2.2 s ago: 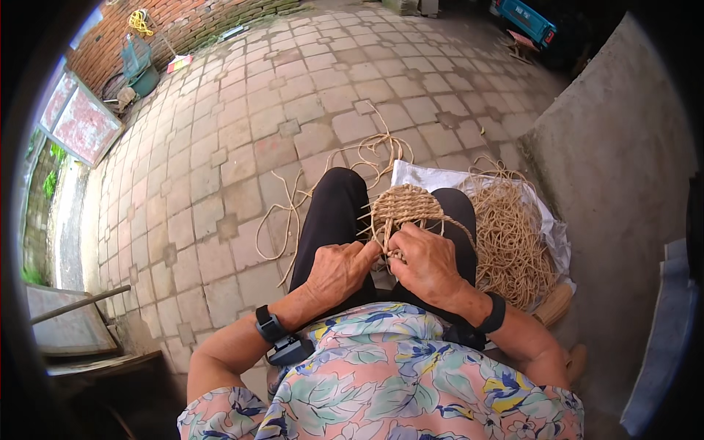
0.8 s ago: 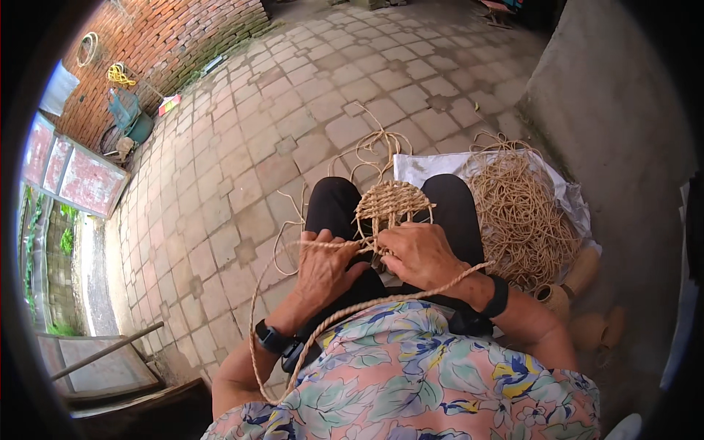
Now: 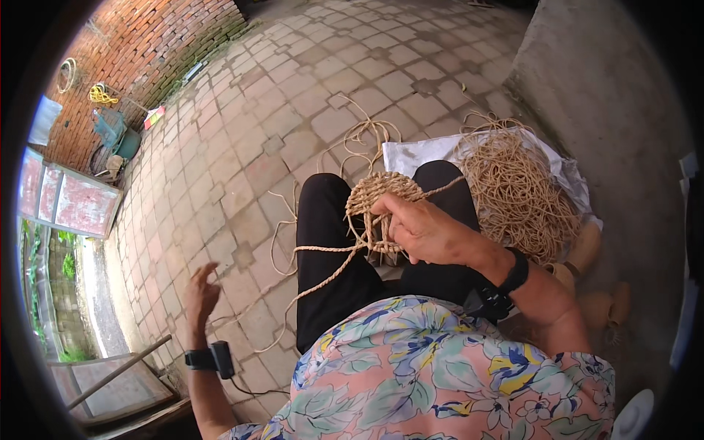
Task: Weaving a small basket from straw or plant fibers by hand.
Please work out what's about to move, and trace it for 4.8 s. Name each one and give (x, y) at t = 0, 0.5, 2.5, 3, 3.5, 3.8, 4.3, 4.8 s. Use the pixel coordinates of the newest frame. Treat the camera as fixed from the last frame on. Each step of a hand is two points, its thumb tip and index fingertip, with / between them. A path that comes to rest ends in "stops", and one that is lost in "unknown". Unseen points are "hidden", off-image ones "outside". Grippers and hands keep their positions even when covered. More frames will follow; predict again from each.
twisted straw rope: (319, 285) (352, 255) (350, 258) (329, 278) (325, 277) (306, 291) (314, 277) (318, 276)
left hand: (217, 293)/(214, 270) (353, 265)/(354, 257) (340, 267)/(341, 251) (370, 279)/(378, 253) (388, 291)/(381, 250) (358, 277)/(343, 242) (376, 272)/(351, 225) (381, 267)/(363, 221)
right hand: (393, 228)/(378, 215) (387, 238)/(370, 216) (394, 238)/(379, 226) (393, 231)/(381, 215) (403, 238)/(398, 228) (396, 239)/(390, 227) (399, 237)/(391, 225) (402, 237)/(395, 227)

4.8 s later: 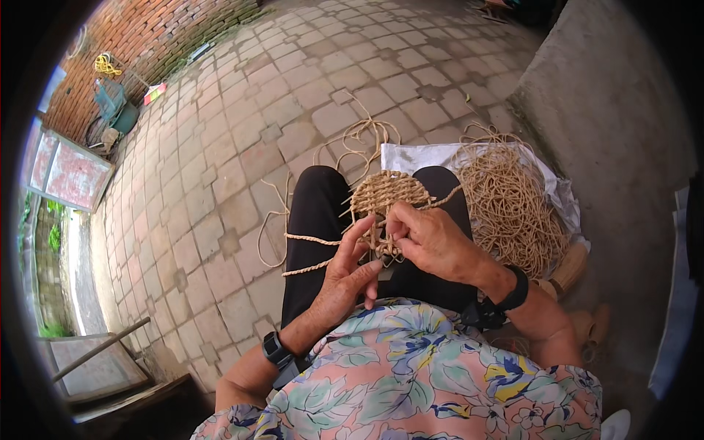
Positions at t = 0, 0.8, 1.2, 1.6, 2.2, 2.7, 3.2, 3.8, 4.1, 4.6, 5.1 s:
twisted straw rope: (313, 267) (322, 267) (324, 266) (322, 267) (320, 268) (319, 269) (314, 270) (354, 255) (352, 262) (352, 260) (355, 256)
left hand: (378, 266)/(364, 218) (387, 276)/(387, 236) (387, 280)/(390, 243) (386, 278)/(389, 244) (383, 275)/(389, 248) (377, 270)/(385, 258) (374, 272)/(381, 250) (347, 264)/(343, 260) (344, 273)/(337, 273) (342, 273)/(337, 271) (338, 265)/(342, 259)
right hand: (402, 238)/(397, 228) (413, 245)/(408, 243) (415, 242)/(411, 237) (418, 246)/(416, 246) (418, 253)/(420, 249) (415, 254)/(416, 252) (409, 251)/(416, 251) (406, 250)/(412, 250) (408, 249)/(416, 247) (390, 264)/(392, 250) (398, 262)/(396, 246)

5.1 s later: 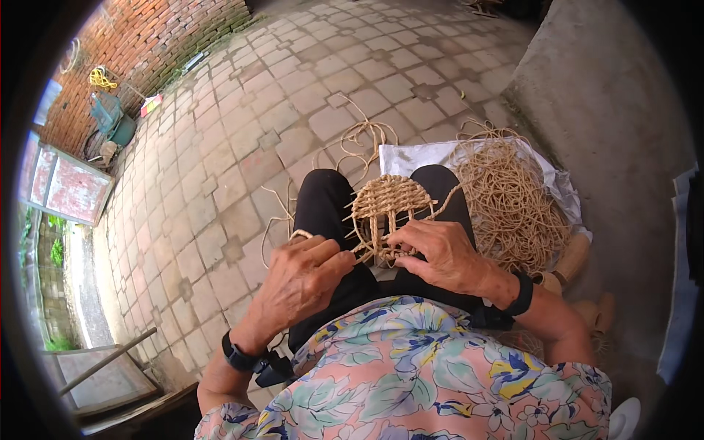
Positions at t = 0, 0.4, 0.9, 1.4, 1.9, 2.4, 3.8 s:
small woven straw basket: (391, 211) (402, 201) (387, 208) (389, 210) (386, 217) (386, 205) (383, 202)
twisted straw rope: (357, 257) (324, 267) (346, 255) (325, 209) (335, 200) (331, 212) (418, 218)
left hand: (341, 267)/(345, 261) (386, 225)/(386, 215) (306, 269)/(304, 268) (357, 254)/(370, 241) (370, 253)/(381, 242) (376, 253)/(383, 243) (378, 247)/(375, 227)
right hand: (400, 261)/(397, 246) (390, 242)/(395, 233) (396, 218)/(401, 226) (427, 224)/(439, 230) (385, 200)/(384, 199) (380, 222)/(382, 215) (446, 227)/(446, 219)

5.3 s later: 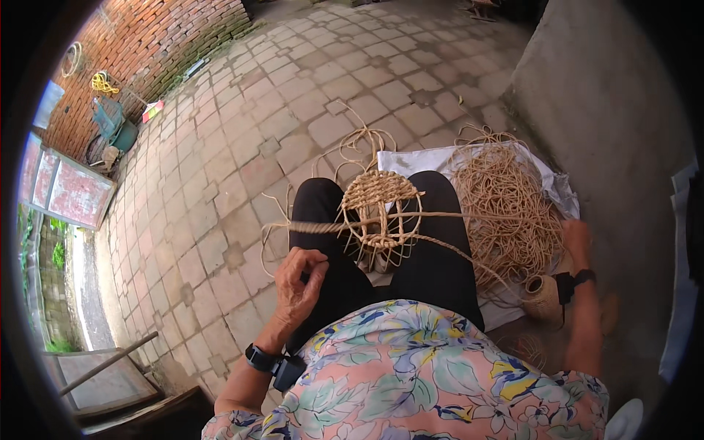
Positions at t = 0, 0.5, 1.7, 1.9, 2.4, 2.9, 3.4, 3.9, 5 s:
small woven straw basket: (381, 210) (372, 212) (372, 212) (372, 212) (374, 210) (373, 209) (366, 208) (365, 205) (361, 213)
twisted straw rope: (445, 214) (430, 213) (411, 242) (412, 242) (408, 236) (409, 244) (400, 244) (392, 244) (396, 225)
left hand: (324, 266)/(321, 261) (351, 256)/(350, 248) (364, 253)/(374, 245) (365, 255)/(375, 247) (370, 250)/(379, 245) (368, 250)/(373, 236) (390, 249)/(392, 233) (383, 239)/(386, 222) (376, 226)/(414, 196)
right hand: (549, 218)/(555, 223) (483, 214)/(486, 220) (417, 217)/(417, 228) (413, 216)/(413, 232) (423, 235)/(430, 237) (422, 245)/(430, 250) (403, 248)/(411, 250) (396, 251)/(402, 247) (392, 241)/(407, 241)

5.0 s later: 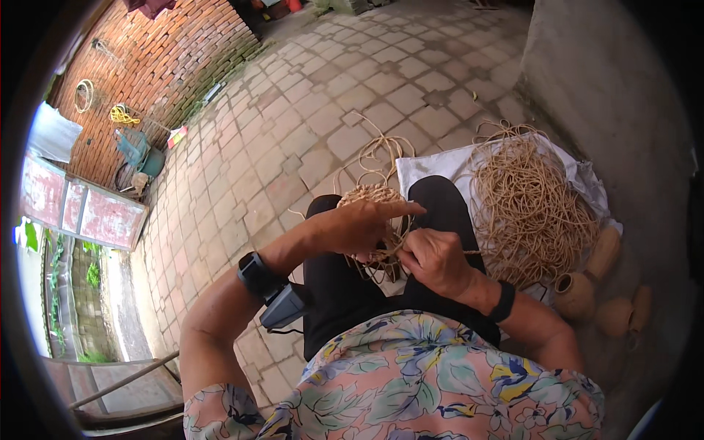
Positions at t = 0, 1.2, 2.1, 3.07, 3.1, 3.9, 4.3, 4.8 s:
twisted straw rope: (403, 235) (382, 226) (374, 223) (373, 239) (370, 240) (315, 252) (350, 249) (322, 249)
left hand: (384, 238)/(420, 205) (364, 228)/(372, 217) (358, 235)/(369, 206) (358, 251)/(359, 231) (355, 251)/(354, 234) (187, 276)/(187, 273) (336, 253)/(331, 255) (244, 256)/(239, 244)
right hand: (401, 251)/(414, 251) (393, 225)/(385, 217) (393, 230)/(398, 229) (424, 225)/(423, 199) (422, 226)/(421, 200) (416, 224)/(413, 199) (410, 228)/(408, 200) (409, 227)/(411, 203)

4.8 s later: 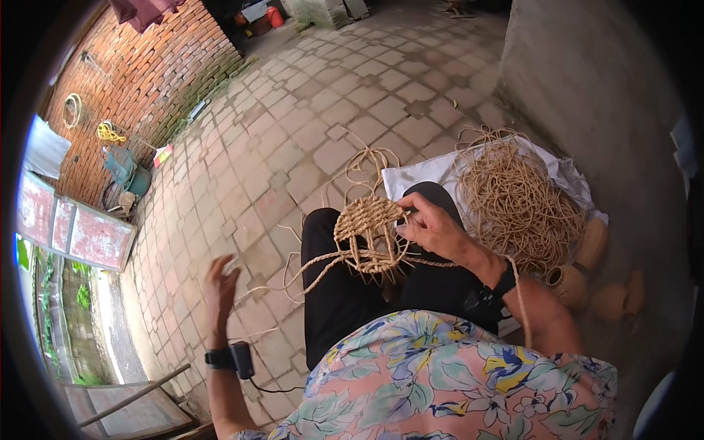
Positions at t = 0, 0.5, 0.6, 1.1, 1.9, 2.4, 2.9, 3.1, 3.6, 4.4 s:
small woven straw basket: (372, 232) (373, 233) (356, 239) (371, 235) stops
twisted straw rope: (313, 262) (325, 277) (294, 292) (342, 268) (344, 268) (343, 259) (342, 259) (344, 258) (368, 262) (339, 259)
left hand: (237, 273)/(231, 261) (178, 301)/(181, 309) (166, 333)/(164, 333) (332, 274)/(326, 273) (337, 276)/(334, 276) (334, 265)/(332, 267) (334, 265)/(331, 269) (335, 267)/(334, 270) (366, 279)/(364, 265) (349, 276)/(333, 257)
right hand: (399, 232)/(399, 209) (403, 231)/(403, 210) (400, 232)/(399, 210) (401, 251)/(375, 235) (385, 258)/(370, 237) (398, 270)/(377, 249) (389, 272)/(378, 248) (393, 266)/(384, 245) (416, 250)/(413, 239) (404, 257)/(399, 238)

